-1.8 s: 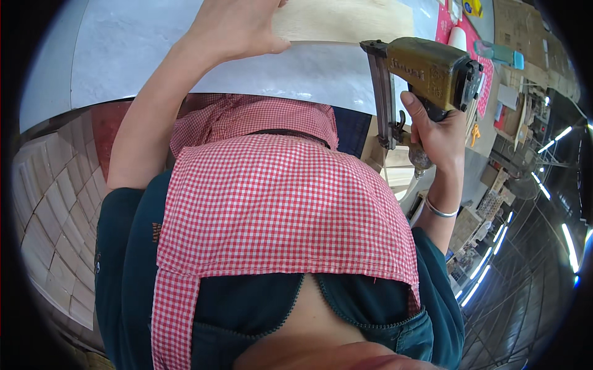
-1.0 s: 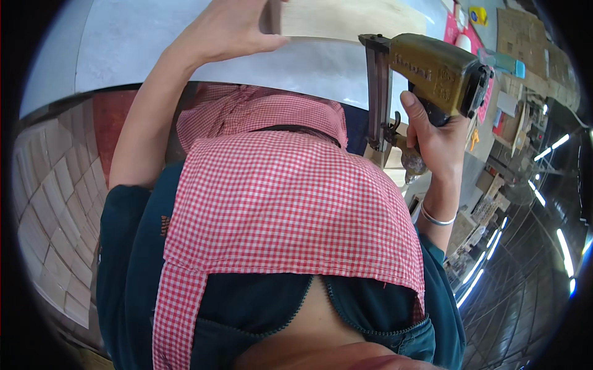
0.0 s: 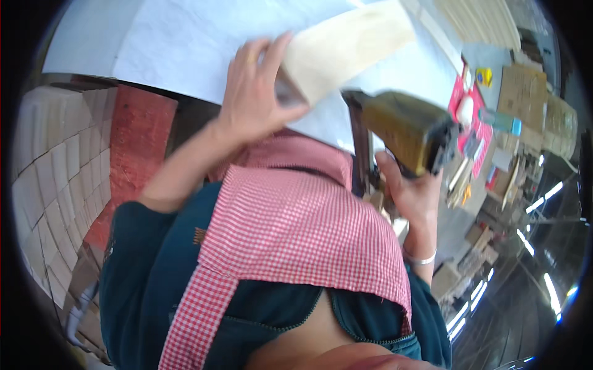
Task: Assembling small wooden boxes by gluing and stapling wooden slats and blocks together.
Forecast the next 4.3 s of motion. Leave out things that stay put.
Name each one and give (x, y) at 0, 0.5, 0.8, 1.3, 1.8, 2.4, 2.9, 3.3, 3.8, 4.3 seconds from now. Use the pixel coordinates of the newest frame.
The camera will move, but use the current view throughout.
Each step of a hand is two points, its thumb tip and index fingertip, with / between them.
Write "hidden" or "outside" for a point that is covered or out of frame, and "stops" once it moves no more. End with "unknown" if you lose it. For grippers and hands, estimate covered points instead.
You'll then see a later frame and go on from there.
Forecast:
pneumatic staple gun: (398, 141) (427, 163) (418, 153) (413, 157) (416, 159) (427, 151) (430, 148) (436, 165) (441, 152) (438, 152)
wooden box with base: (345, 51) (356, 30) (360, 51) (364, 58) (361, 61) (362, 72) (362, 75) (368, 72) (342, 64) (343, 67)
left hand: (305, 98)/(293, 44) outside outside outside outside outside outside (369, 61)/(410, 45) (378, 106)/(372, 73) (377, 112)/(371, 74)
right hand: (384, 154)/(396, 137) (414, 175)/(424, 162) (402, 170)/(411, 157) (392, 167)/(405, 153) (397, 171)/(408, 156) (408, 166)/(417, 154) (412, 164)/(422, 152) (421, 174)/(429, 167) (429, 152)/(430, 164) (425, 151)/(424, 163)

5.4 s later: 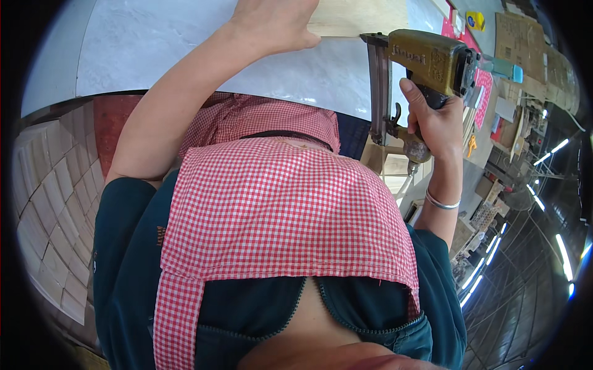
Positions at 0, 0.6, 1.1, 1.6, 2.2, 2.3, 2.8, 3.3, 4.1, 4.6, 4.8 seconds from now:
pneumatic staple gun: (422, 81) (408, 65) (404, 58) (376, 10) outside outside (463, 99) (446, 99) hidden hidden hidden
wooden box with base: (329, 14) (330, 6) (352, 1) outside outside outside outside (115, 31) hidden hidden hidden
left hand: (311, 45)/(295, 12) (277, 55)/outside (308, 50)/outside (310, 46)/outside (303, 44)/outside (298, 39)/outside (141, 47)/(181, 47) (158, 88)/(151, 76) unknown
right hand: (400, 86)/(405, 92) (390, 88)/(400, 76) (380, 91)/(391, 74) (377, 57)/(386, 45) (365, 34)/(374, 19) (378, 35)/(388, 24) (448, 111)/(459, 103) (436, 98)/(448, 100) (435, 64)/(442, 64) stops

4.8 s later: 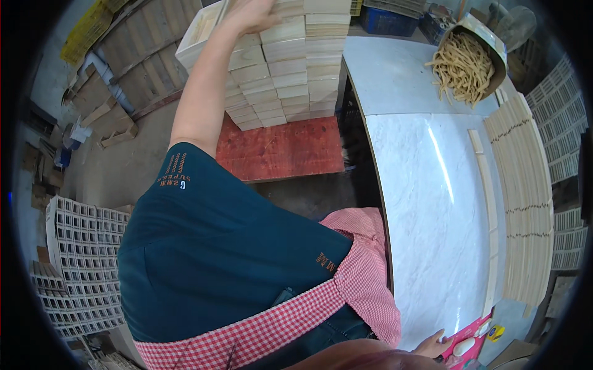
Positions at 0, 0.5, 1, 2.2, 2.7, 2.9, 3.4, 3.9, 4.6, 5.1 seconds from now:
pneumatic staple gun: hidden hidden hidden (435, 361) (435, 361) (435, 361) (435, 361) (435, 362) outside (444, 319)
notched wooden slat folding into a frame: (491, 213) (495, 234) (487, 228) (452, 259) (453, 260) (453, 258) (449, 257) (446, 249) (468, 268) (473, 285)
left hand: (274, 12)/(271, 2) (418, 130)/(441, 113) (477, 151)/(490, 152) (450, 225)/(454, 217) (439, 234)/(450, 220) (428, 238)/(455, 215) (424, 230)/(454, 210) (422, 226)/(446, 203) (443, 251)/(458, 232) (449, 269)/(464, 247)
right hand: (443, 334)/(449, 339) (484, 292)/(496, 286) (484, 311)/(487, 308) (439, 266)/(446, 272) (442, 262)/(448, 269) (441, 261)/(447, 265) (426, 240)/(435, 228) (426, 353)/(430, 363) (428, 367)/outside (421, 312)/(425, 313)

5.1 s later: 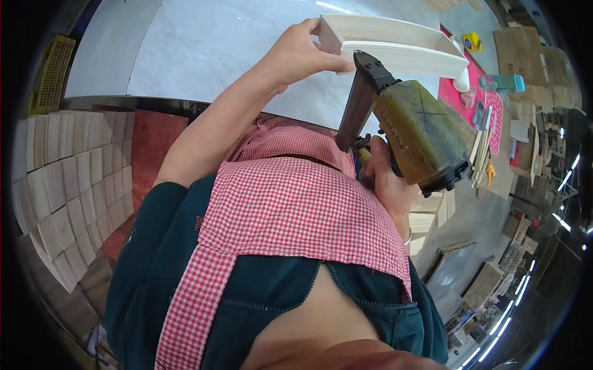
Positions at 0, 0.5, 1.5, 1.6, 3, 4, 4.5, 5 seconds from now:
pneumatic staple gun: (406, 128) (400, 127) (392, 129) (392, 129) (452, 138) stops
notched wooden slat folding into a frame: (394, 44) (392, 47) (390, 35) (390, 35) (319, 44) stops
white glue bottle with red nozzle: (461, 81) (461, 81) (461, 81) (461, 81) (461, 81) (349, 53) (313, 51) (315, 32)
left hand: (343, 68)/(331, 31) (341, 74)/(328, 32) (346, 52)/(338, 41) (347, 52)/(338, 40) (183, 39)/(205, 49) (320, 93)/(325, 75) (324, 100)/(324, 82) (324, 99)/(324, 82)
right hand: (376, 140)/(383, 131) (353, 158)/(362, 132) (355, 153)/(372, 136) (355, 152)/(373, 136) (460, 111)/(467, 110) (351, 63)/(374, 46) (309, 58)/(332, 35) (309, 36)/(334, 20)

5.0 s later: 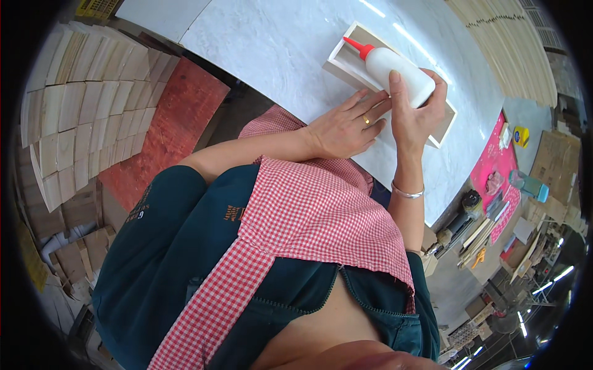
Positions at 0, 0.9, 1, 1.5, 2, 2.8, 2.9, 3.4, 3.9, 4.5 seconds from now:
white glue bottle with red nozzle: (397, 74) (444, 103) (451, 113) (471, 149) (470, 165) (399, 118) (388, 104) (411, 124) (443, 168) (460, 195)
right hand: (391, 76)/(420, 71) (445, 100)/(462, 108) (451, 110)/(468, 119) (473, 146)/(482, 155) (471, 162)/(482, 171) (400, 121)/(423, 115) (387, 107)/(412, 101) (407, 122)/(431, 122) (442, 164)/(458, 167) (460, 190)/(468, 196)

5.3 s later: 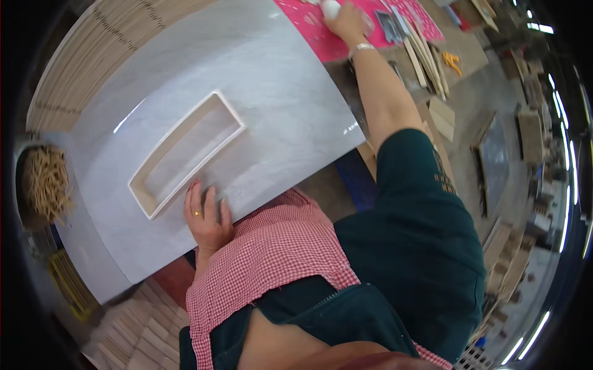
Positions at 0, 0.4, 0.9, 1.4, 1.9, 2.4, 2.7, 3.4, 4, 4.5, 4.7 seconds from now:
white glue bottle with red nozzle: (332, 9) (331, 13) (330, 18) (329, 24) stops
thin wooden base panel: hidden (436, 159) (424, 164) (480, 113) (166, 182) (172, 171) (173, 174) (182, 159) (190, 162) stops
left hand: (222, 202)/(213, 187) (214, 203)/(211, 189) (215, 204)/(213, 189) (200, 212)/(190, 207) (164, 211)/(152, 208) (161, 207)/(154, 205) (162, 208)/(155, 206) (160, 212)/(153, 209) (158, 222)/(153, 219) (227, 175)/(207, 163) (234, 160)/(215, 149)
right hand: (328, 13)/(343, 13) (426, 91)/(430, 96) (404, 166)/(410, 180) (443, 123)/(455, 123) (241, 128)/(192, 104) (238, 114)/(190, 100) (226, 120)/(190, 105) (268, 114)/(266, 107) (267, 132)/(262, 129) (239, 111)/(239, 104) (235, 110)/(236, 103)

